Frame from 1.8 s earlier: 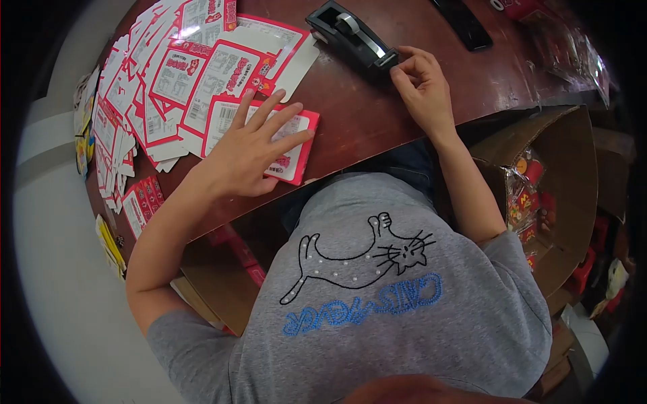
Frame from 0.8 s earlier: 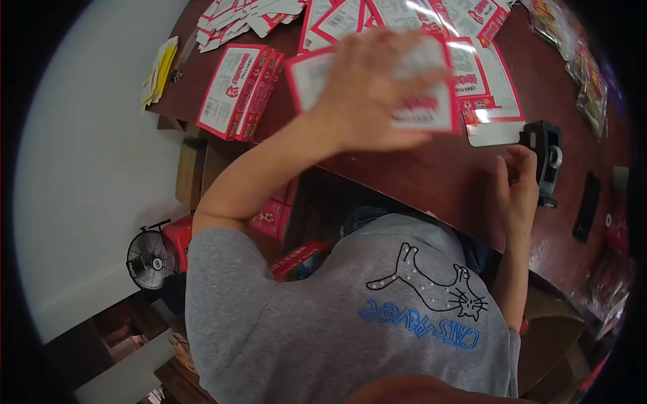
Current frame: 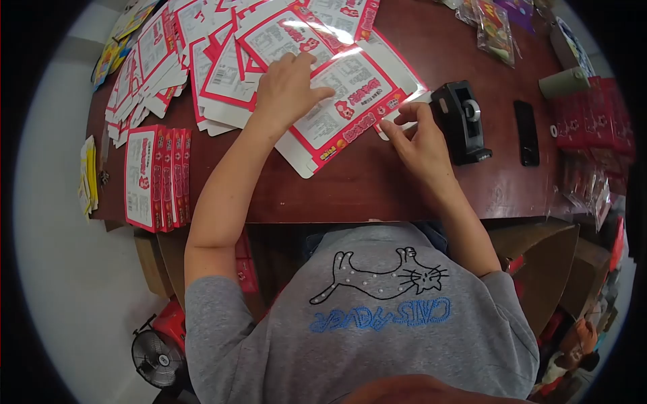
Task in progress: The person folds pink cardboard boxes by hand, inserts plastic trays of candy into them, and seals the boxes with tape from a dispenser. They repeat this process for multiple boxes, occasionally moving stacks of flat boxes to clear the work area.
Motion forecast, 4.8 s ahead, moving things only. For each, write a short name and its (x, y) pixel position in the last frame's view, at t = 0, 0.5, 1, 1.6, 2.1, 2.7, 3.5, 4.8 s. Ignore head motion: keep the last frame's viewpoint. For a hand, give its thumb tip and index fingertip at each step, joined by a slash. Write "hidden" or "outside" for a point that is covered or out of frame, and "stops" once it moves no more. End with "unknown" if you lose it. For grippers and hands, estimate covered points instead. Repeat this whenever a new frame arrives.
pink cardboard candy box: (339, 104) (359, 127) (404, 154) (385, 206) (382, 209) (393, 211) (342, 108) (372, 159)
left hand: (331, 95)/(307, 59) (346, 129)/(356, 104) (389, 169)/(379, 154) (359, 183)/(352, 147) (348, 168)/(347, 156) (378, 182)/(375, 166) (350, 142)/(363, 73) (392, 210)/(353, 144)
right hand: (379, 124)/(398, 112) (417, 134)/(414, 129) (430, 179)/(431, 159) (417, 172)/(410, 146) (423, 175)/(416, 146) (434, 173)/(425, 164) (483, 21)/(499, 20) (452, 173)/(467, 135)

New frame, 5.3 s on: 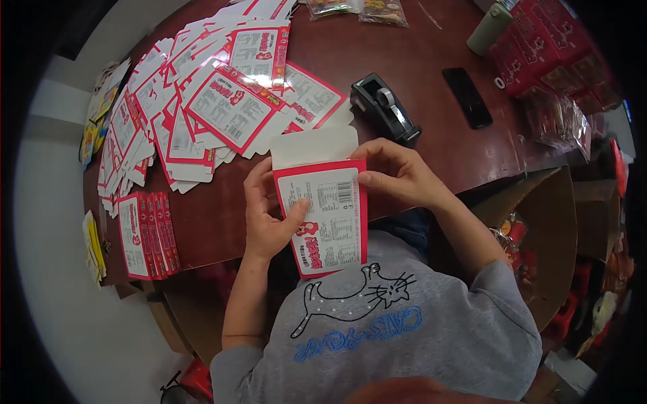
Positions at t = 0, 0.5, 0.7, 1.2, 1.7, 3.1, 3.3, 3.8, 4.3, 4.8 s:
pink cardboard candy box: (323, 215) (321, 229) (315, 227) (302, 200) (308, 205) (304, 192) (300, 192) (327, 186) (289, 181) (130, 226)
left hand: (304, 201)/(274, 164) (272, 186)/(267, 174) (276, 185)/(271, 179) (275, 150)/(276, 138) (334, 197)/(325, 147) (292, 218)/(277, 159) (287, 233)/(332, 208) (351, 229)/(374, 184) (326, 202)/(329, 160) (143, 194)/(114, 186)
right hand: (361, 177)/(352, 161) (336, 181)/(328, 168) (320, 171)/(320, 164) (419, 128)/(422, 110) (415, 143)/(415, 143) (410, 126)/(407, 126) (415, 139)/(412, 137) (395, 192)/(386, 175) (372, 165)/(379, 150) (233, 105)/(250, 73)

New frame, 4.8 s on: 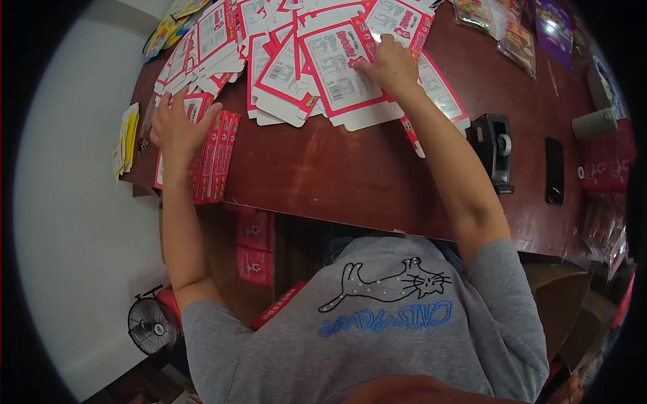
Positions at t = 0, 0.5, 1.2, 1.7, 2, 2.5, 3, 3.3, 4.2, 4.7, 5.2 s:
pink cardboard candy box: (346, 67) (400, 138) (424, 222) (413, 215) (407, 215) (409, 222) (352, 133) (341, 147) (343, 130) (348, 150) (330, 204)
clear plastic candy tray: (477, 13) (477, 13) (477, 13) (477, 13) (477, 13) (477, 13) (477, 13) (477, 13) (464, 66) (444, 72) (408, 199)
clear plastic candy tray: hidden hidden hidden hidden hidden hidden outside outside (466, 14) hidden hidden
left hand: (217, 109)/(184, 88) (367, 140)/(394, 108) (399, 233)/(407, 216) (394, 176)/(386, 137) (379, 160)/(380, 139) (394, 157)/(390, 148) (292, 106)/(291, 105) (288, 113)/(286, 113) (305, 115)/(292, 106) (334, 180)/(386, 132) (338, 233)/(339, 168)
right hand: (358, 63)/(387, 42) (446, 147)/(445, 137) (463, 191)/(474, 153) (453, 181)/(450, 161) (445, 174)/(444, 151) (442, 162)/(441, 163) (478, 30)/(486, 10) outside (489, 50)/(490, 38) (478, 57)/(467, 43) (407, 163)/(402, 154)

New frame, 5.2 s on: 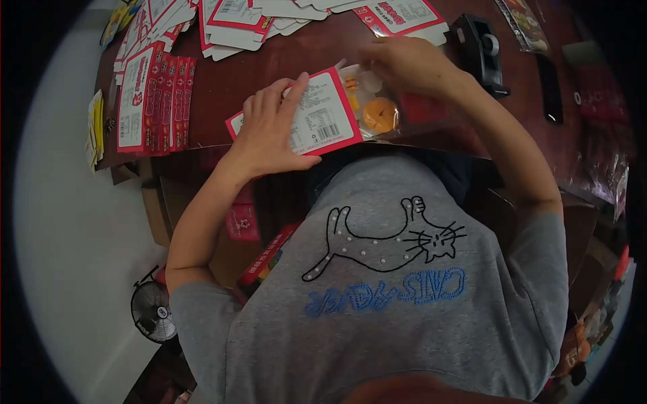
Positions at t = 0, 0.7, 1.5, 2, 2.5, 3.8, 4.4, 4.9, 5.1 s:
pink cardboard candy box: (298, 119) (385, 100) (404, 124) (388, 104) (368, 100) (341, 82) (369, 88) (375, 90) (369, 91)
left hand: (312, 151)/(300, 73) (378, 95)/(317, 29) (375, 65)/(368, 61) (375, 45)/(367, 12) (402, 115)/(399, 55) (366, 72)/(329, 35) (374, 130)/(422, 108) (383, 139)/(428, 103) (379, 137)/(422, 112)
right hand: (382, 64)/(374, 55) (442, 73)/(454, 29) (437, 69)/(431, 65) (521, 86)/(517, 77) (502, 104)/(498, 101) (478, 96)/(506, 83) (502, 95)/(498, 94) (444, 122)/(440, 97) (430, 117)/(434, 97)

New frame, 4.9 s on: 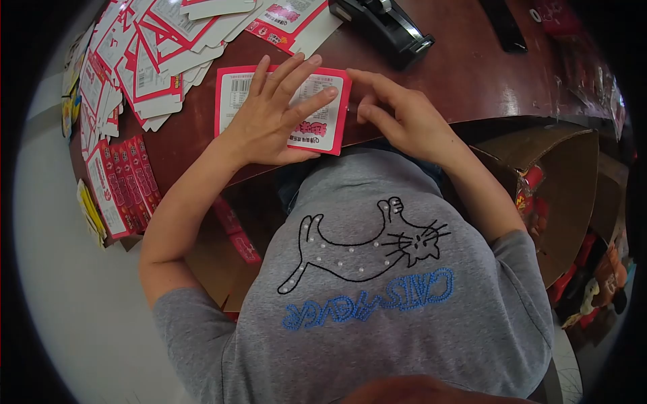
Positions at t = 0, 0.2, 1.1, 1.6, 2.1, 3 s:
pink cardboard candy box: (283, 109) (282, 110) (210, 79) (100, 191) (93, 205) (93, 205)
pink cardboard candy box: hidden hidden outside outside (258, 87) (317, 101)
left hand: (314, 151)/(340, 98) (311, 150)/(340, 109) (231, 112)/(181, 58) (108, 184)/(77, 187) (147, 128)/(213, 57) (285, 154)/(302, 128)
right hand: (365, 111)/(353, 85) (354, 109)/(351, 84) outside outside (273, 23)/(275, 22) (308, 53)/(311, 11)

